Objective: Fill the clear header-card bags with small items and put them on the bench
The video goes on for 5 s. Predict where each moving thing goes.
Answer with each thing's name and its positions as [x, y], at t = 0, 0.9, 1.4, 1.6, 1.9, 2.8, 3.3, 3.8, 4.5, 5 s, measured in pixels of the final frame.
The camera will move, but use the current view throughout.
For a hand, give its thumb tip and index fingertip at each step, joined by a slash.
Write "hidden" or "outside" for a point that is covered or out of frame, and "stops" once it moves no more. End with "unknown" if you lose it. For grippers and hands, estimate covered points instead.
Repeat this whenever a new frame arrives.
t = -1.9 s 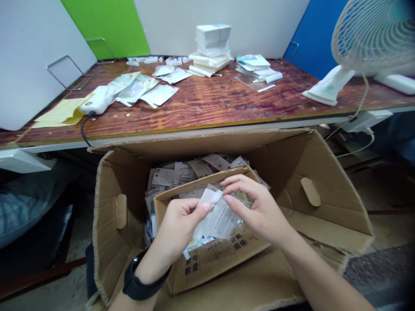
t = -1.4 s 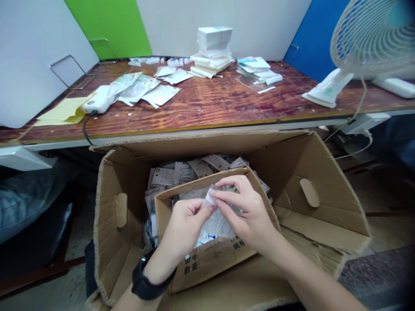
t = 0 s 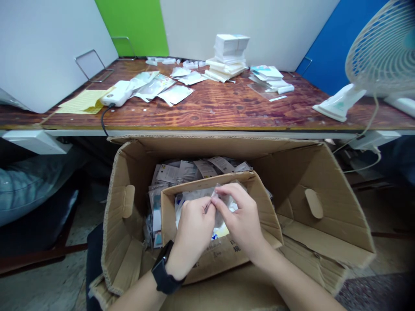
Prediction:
clear bag with white header card: [218, 213] [216, 213] [212, 214] [211, 213] [215, 213] [210, 203] [197, 188] [202, 194] [218, 213] [222, 222]
white adhesive backing strip: hidden hidden hidden hidden hidden [232, 199] [234, 191] hidden hidden hidden
left hand: [214, 202]/[213, 217] [211, 202]/[212, 217] [218, 202]/[213, 216] [219, 202]/[218, 210] [220, 202]/[220, 209] [202, 190]/[203, 193] [189, 180]/[190, 182] [195, 185]/[196, 192] [218, 203]/[218, 212] [221, 210]/[220, 219]
right hand: [217, 198]/[212, 196] [215, 197]/[211, 199] [220, 199]/[216, 205] [223, 199]/[218, 204] [229, 197]/[226, 198] [240, 201]/[239, 207] [255, 183]/[247, 183] [235, 196]/[228, 195] [222, 193]/[223, 198] [225, 199]/[228, 192]

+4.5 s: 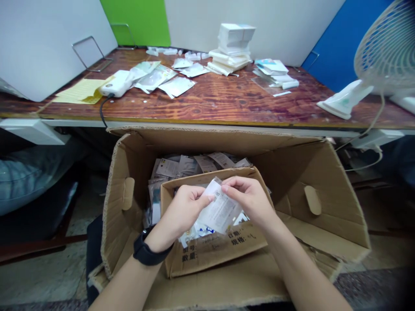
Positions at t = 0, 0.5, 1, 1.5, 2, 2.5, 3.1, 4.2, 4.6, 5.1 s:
clear bag with white header card: [219, 206] [222, 215] [226, 203] [220, 192] [219, 192] [220, 198] [224, 210] [222, 215] [225, 216] [220, 210]
left hand: [219, 196]/[219, 206] [222, 203]/[220, 213] [212, 192]/[206, 186] [205, 185]/[203, 193] [206, 185]/[202, 191] [204, 181]/[200, 188] [204, 185]/[191, 180] [210, 189]/[219, 184] [205, 191]/[213, 176] [216, 191]/[207, 179]
right hand: [223, 187]/[224, 192] [226, 193]/[229, 186] [234, 180]/[234, 187] [236, 177]/[233, 183] [234, 178]/[234, 186] [237, 179]/[237, 187] [241, 180]/[242, 191] [235, 192]/[228, 196] [245, 189]/[233, 194] [225, 192]/[221, 192]

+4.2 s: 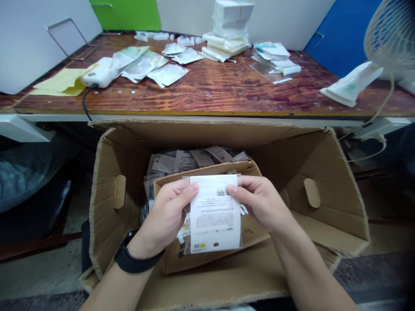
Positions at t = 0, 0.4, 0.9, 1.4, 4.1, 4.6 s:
clear bag with white header card: [168, 74] [168, 74] [168, 74] [168, 74] [208, 217] [215, 211]
left hand: [201, 186]/[212, 180] [195, 189]/[206, 172] [209, 187]/[200, 175] [194, 187]/[203, 171] [218, 225]/[226, 193] [210, 211]/[211, 180]
right hand: [229, 188]/[222, 192] [240, 185]/[227, 191] [218, 189]/[216, 188] [239, 186]/[237, 198] [213, 200]/[199, 197] [224, 181]/[219, 190]

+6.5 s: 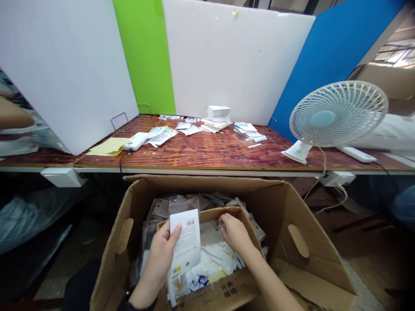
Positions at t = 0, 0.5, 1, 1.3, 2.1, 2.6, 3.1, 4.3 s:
clear bag with white header card: [185, 242] [194, 253] [191, 256] [194, 252] [197, 266] [199, 262] [198, 262] [197, 254]
left hand: [184, 223]/[184, 217] [194, 230]/[198, 227] [188, 223]/[192, 229] [186, 224]/[193, 226] [178, 239]/[178, 240] [177, 243]/[178, 243] [176, 243]/[176, 243] [181, 238]/[182, 234]
right hand: [222, 223]/[219, 226] [205, 231]/[199, 225] [206, 226]/[207, 210] [210, 223]/[208, 225] [223, 238]/[217, 237] [222, 237]/[218, 235] [222, 240]/[215, 232] [211, 233]/[211, 226]

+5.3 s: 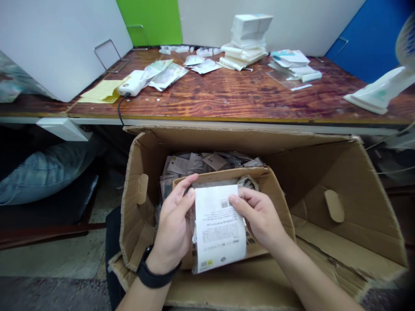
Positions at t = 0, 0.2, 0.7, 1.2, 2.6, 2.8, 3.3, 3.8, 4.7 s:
clear bag with white header card: [219, 226] [219, 217] [219, 216] [222, 222] [227, 229] [226, 235] [220, 211] [220, 221] [230, 228]
left hand: [198, 191]/[196, 178] [213, 196]/[200, 177] [210, 193]/[204, 181] [222, 201]/[214, 186] [231, 217]/[234, 212] [228, 217]/[230, 207] [217, 203]/[218, 192] [217, 201]/[219, 196] [206, 206]/[207, 201]
right hand: [230, 198]/[230, 208] [231, 196]/[230, 205] [224, 205]/[230, 183] [228, 204]/[220, 202] [241, 181]/[242, 188] [268, 162]/[259, 169] [240, 191]/[230, 194] [234, 190]/[232, 200] [247, 202]/[244, 197]

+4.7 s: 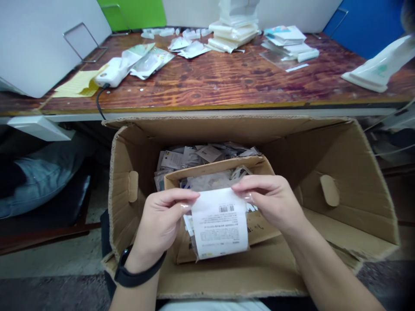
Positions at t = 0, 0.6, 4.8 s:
clear bag with white header card: [219, 222] [218, 240] [101, 50]
left hand: [195, 201]/[195, 196] [191, 214]/[190, 217] unknown
right hand: [238, 193]/[234, 188] [256, 212]/[250, 219] outside/[91, 8]

